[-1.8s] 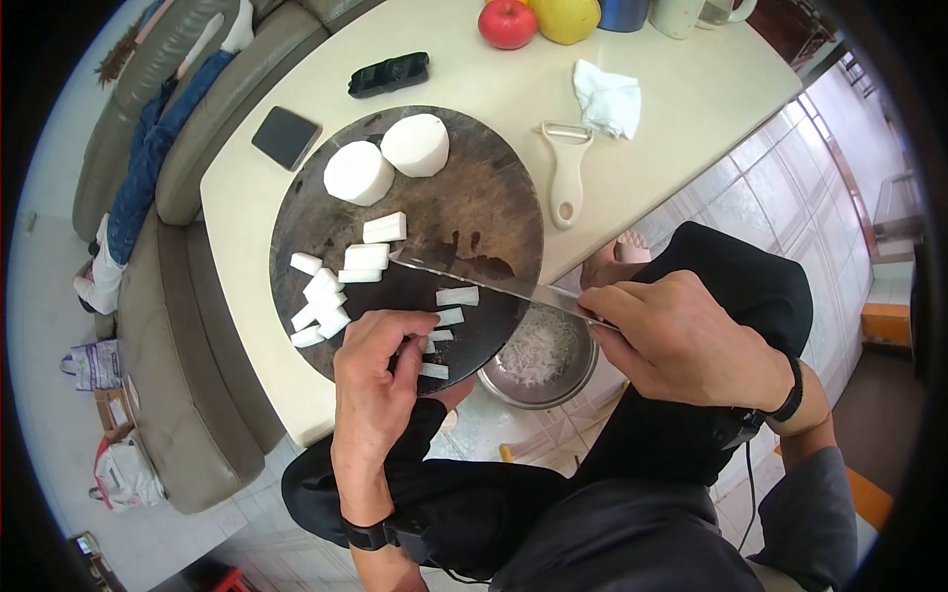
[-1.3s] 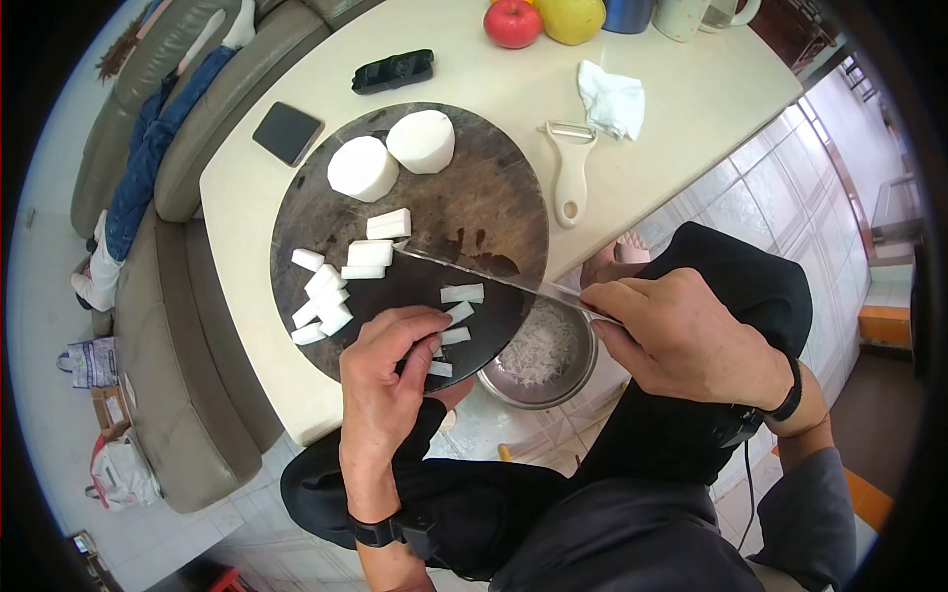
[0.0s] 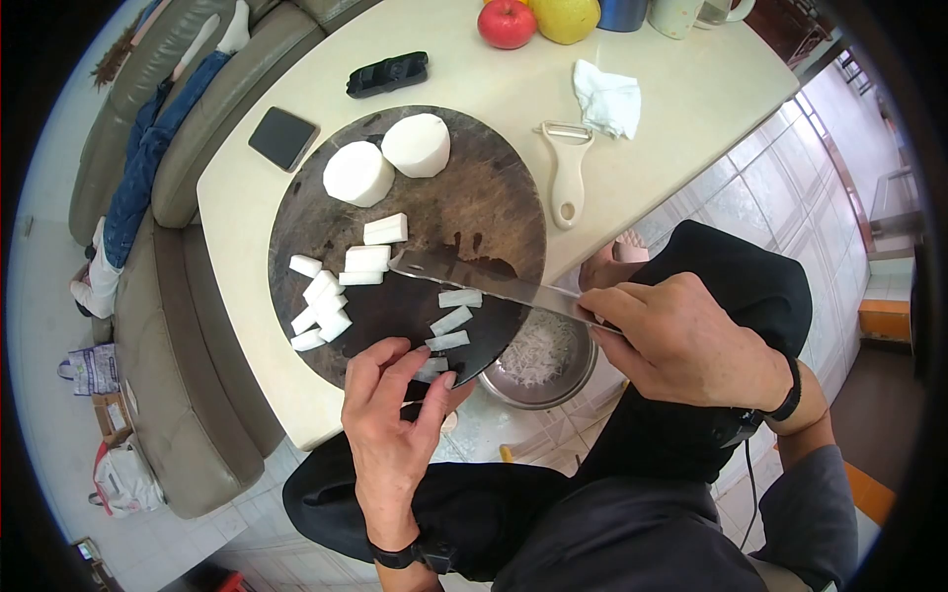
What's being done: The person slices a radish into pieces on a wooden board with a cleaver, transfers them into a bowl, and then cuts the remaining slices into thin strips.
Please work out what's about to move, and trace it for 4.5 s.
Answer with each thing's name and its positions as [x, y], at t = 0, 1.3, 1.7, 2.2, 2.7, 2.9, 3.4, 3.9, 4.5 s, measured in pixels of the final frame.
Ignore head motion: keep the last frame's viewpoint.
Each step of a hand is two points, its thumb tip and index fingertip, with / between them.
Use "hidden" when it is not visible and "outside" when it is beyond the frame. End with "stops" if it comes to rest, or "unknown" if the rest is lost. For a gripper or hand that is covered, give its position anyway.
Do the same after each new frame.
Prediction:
thin white radish slice: [450, 320] [450, 320] [456, 318] [459, 315] [447, 329] [447, 329] [474, 312] [471, 311] [464, 311]
thin white radish slice: [432, 364] [441, 360] [441, 360] [441, 360] [441, 360] [441, 360] hidden hidden [449, 345]
left hand: [436, 381]/[421, 359] [458, 346]/[439, 329] [460, 343]/[442, 322] [440, 342]/[447, 315] [425, 345]/[433, 320] [386, 337]/[393, 316] [454, 330]/[459, 308] [455, 326]/[448, 302] [462, 345]/[444, 314]
right hand: [607, 340]/[606, 317] [609, 345]/[605, 319] [610, 343]/[611, 320] [609, 344]/[616, 322] [610, 341]/[621, 324] [614, 341]/[624, 323] [616, 339]/[630, 321] [616, 341]/[629, 322] [623, 345]/[617, 317]

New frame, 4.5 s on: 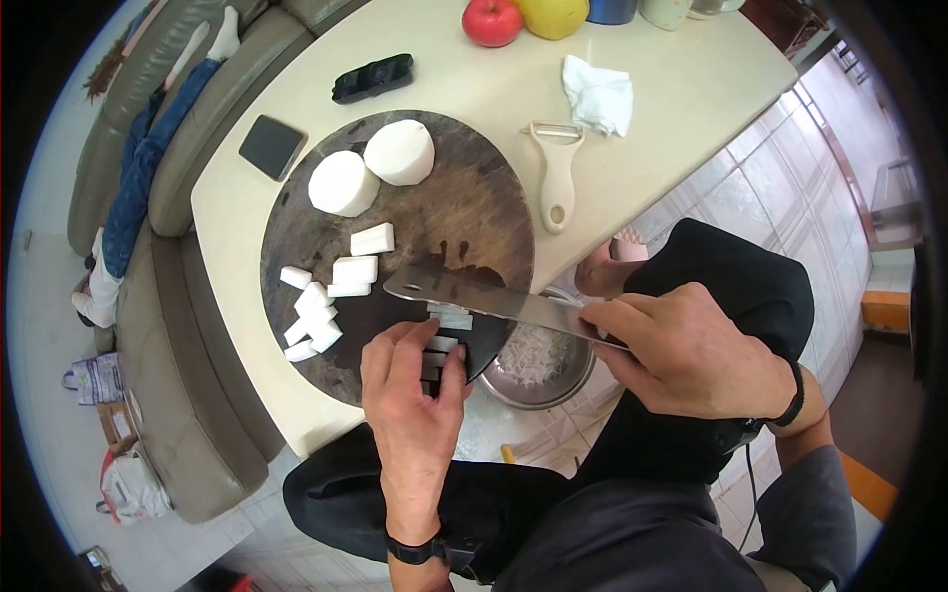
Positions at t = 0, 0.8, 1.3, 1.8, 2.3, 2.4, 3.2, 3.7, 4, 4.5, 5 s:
steel cleaver: [495, 302] [496, 303] [494, 305] [493, 285] [463, 334] [464, 330] [457, 331] [439, 317] [452, 327] [443, 307] [443, 327]
left hand: [450, 355]/[430, 325] [444, 378]/[419, 346] [428, 396]/[405, 364] [447, 373]/[423, 338] [477, 358]/[462, 329] stops
right hand: [613, 355]/[606, 327] [609, 357]/[601, 330] [610, 358]/[601, 329] [628, 346]/[617, 318] [597, 372]/[595, 341] [594, 368]/[591, 337] [595, 367]/[596, 347] [574, 358]/[566, 337] [589, 363]/[587, 340] [577, 352]/[573, 337] [576, 365]/[571, 345]

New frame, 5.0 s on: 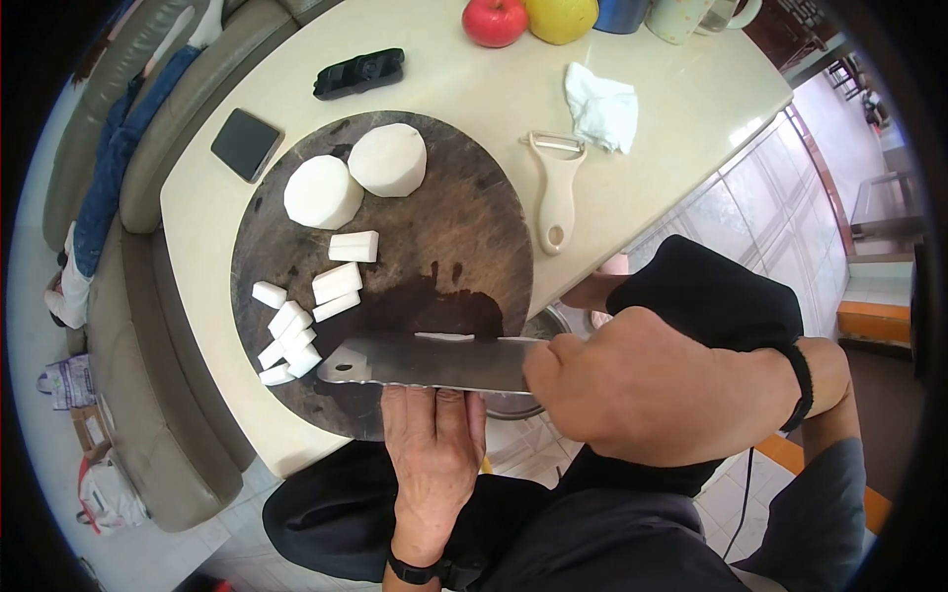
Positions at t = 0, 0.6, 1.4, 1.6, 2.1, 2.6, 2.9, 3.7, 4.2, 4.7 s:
steel cleaver: [438, 364] [454, 355] [456, 370] [443, 370] [452, 374] [445, 364] [448, 376] [438, 372] [435, 370] [415, 364]
right hand: [580, 405]/[577, 385] [606, 388]/[600, 371] [595, 408]/[596, 382] [579, 415]/[583, 392] [589, 416]/[591, 393] [586, 414]/[586, 395] [588, 419]/[585, 403] [574, 417]/[572, 402] [576, 414]/[569, 398] [546, 412]/[540, 399]

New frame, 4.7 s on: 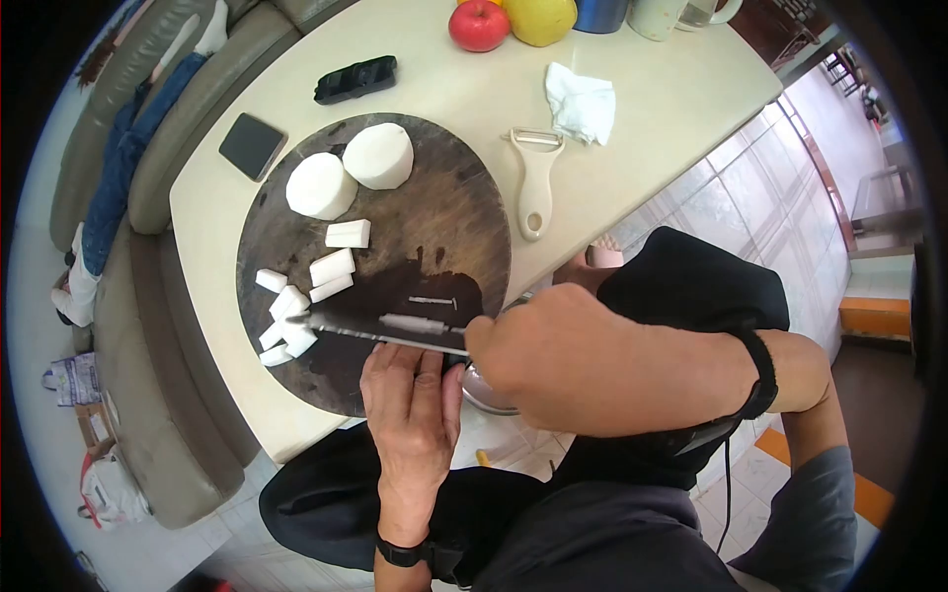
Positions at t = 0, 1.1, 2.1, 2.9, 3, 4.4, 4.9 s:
steel cleaver: [397, 333] [417, 354] [407, 368] [411, 372] [397, 369] [389, 360] [399, 366]
left hand: [456, 373]/[436, 346] [431, 376]/[420, 362] [435, 387]/[424, 367] [436, 385]/[425, 368] [437, 387]/[426, 369] [433, 386]/[425, 365] [425, 389]/[414, 374]
right hand: [521, 381]/[515, 368] [544, 405]/[545, 380] [536, 403]/[543, 391] [541, 405]/[541, 391] [525, 402]/[521, 387] [522, 396]/[509, 373] [531, 403]/[526, 382]

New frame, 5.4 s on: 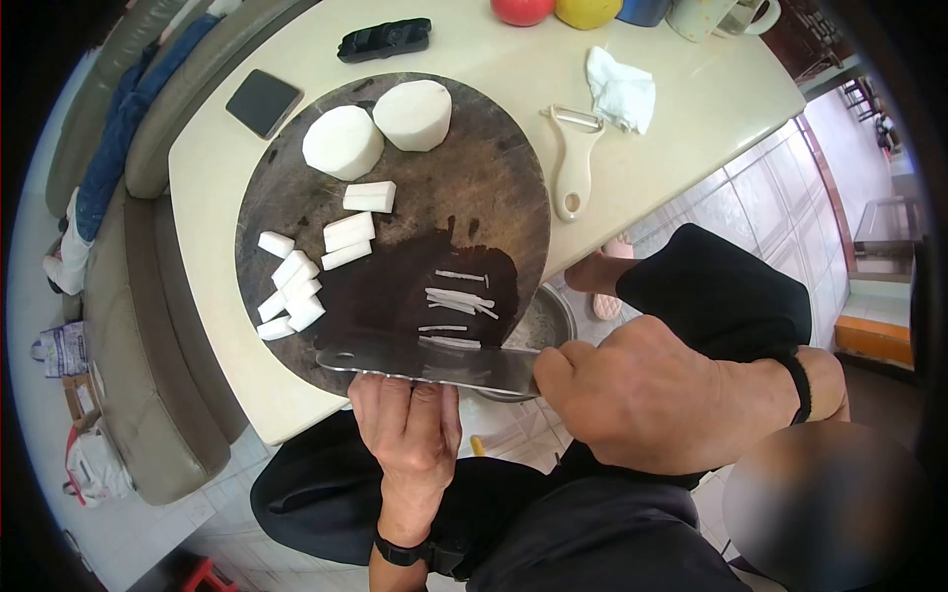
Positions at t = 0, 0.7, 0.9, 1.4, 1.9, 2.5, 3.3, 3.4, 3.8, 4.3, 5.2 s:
steel cleaver: [441, 364] [442, 357] [442, 361] [419, 343] [428, 368] [437, 364] [451, 366] [445, 358] [447, 358] [458, 372] [425, 366]
right hand: [576, 409]/[580, 387] [579, 399]/[583, 376] [586, 398]/[594, 374] [567, 387]/[554, 361] [569, 403]/[567, 381] [573, 398]/[588, 377] [608, 390]/[590, 363] [607, 382]/[590, 359] [605, 393]/[594, 366] [602, 405]/[606, 384] [569, 407]/[570, 392]

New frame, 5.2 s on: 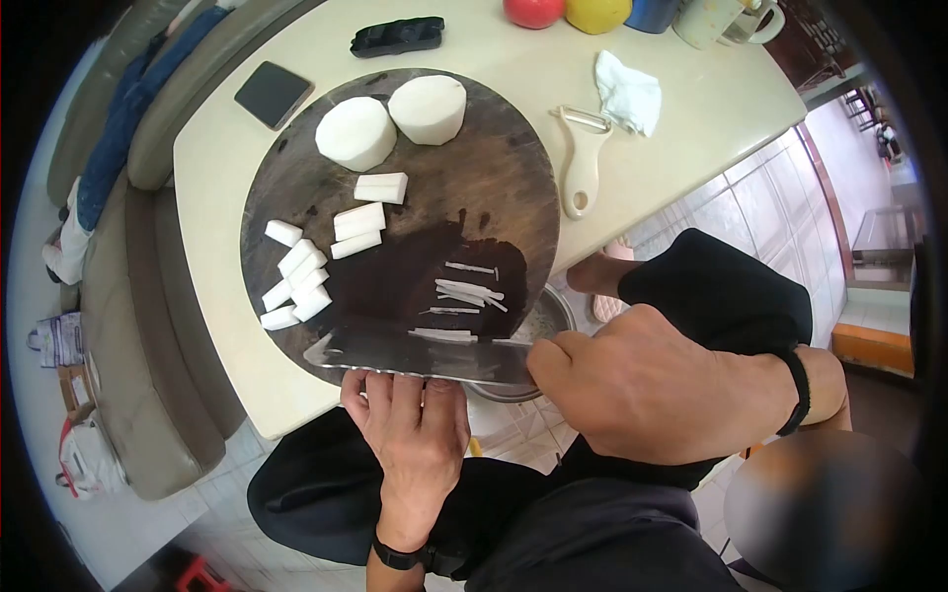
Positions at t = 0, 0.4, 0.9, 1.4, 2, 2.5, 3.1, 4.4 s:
steel cleaver: [436, 355] [422, 355] [444, 354] [431, 334] [431, 361] [434, 365] [409, 362] [399, 358]
left hand: [446, 383]/[442, 366] [446, 382]/[443, 369] [444, 382]/[442, 364] [435, 382]/[416, 358] [430, 376]/[420, 364] [429, 382]/[420, 366] [429, 388]/[421, 374] [434, 388]/[427, 374]
right hand: [578, 398]/[580, 383] [562, 402]/[557, 386] [588, 395]/[589, 373] [577, 392]/[569, 368] [573, 417]/[565, 388] [570, 422]/[567, 391] [544, 426]/[545, 409] [534, 422]/[526, 405]

